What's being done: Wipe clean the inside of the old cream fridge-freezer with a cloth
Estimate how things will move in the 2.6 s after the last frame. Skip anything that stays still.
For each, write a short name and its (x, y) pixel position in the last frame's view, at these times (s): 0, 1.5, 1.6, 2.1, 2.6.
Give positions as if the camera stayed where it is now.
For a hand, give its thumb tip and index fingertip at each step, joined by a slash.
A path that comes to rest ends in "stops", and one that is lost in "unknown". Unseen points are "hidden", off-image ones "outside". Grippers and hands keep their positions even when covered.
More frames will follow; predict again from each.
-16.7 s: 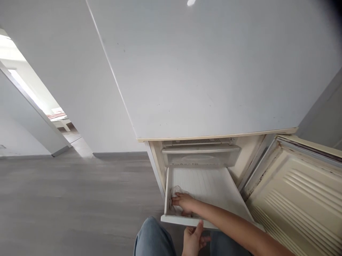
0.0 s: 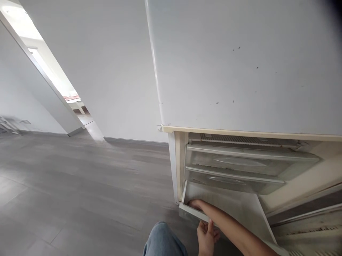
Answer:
white cleaning cloth: (190, 204) hidden (202, 208) (240, 222) (291, 237)

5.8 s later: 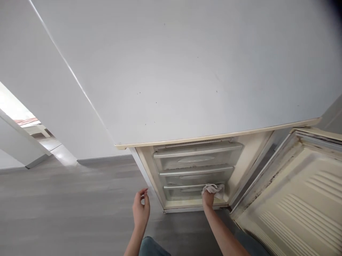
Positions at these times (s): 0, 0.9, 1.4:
left hand: (147, 193)/(147, 190) (152, 185)/(151, 182) (152, 185)/(151, 182)

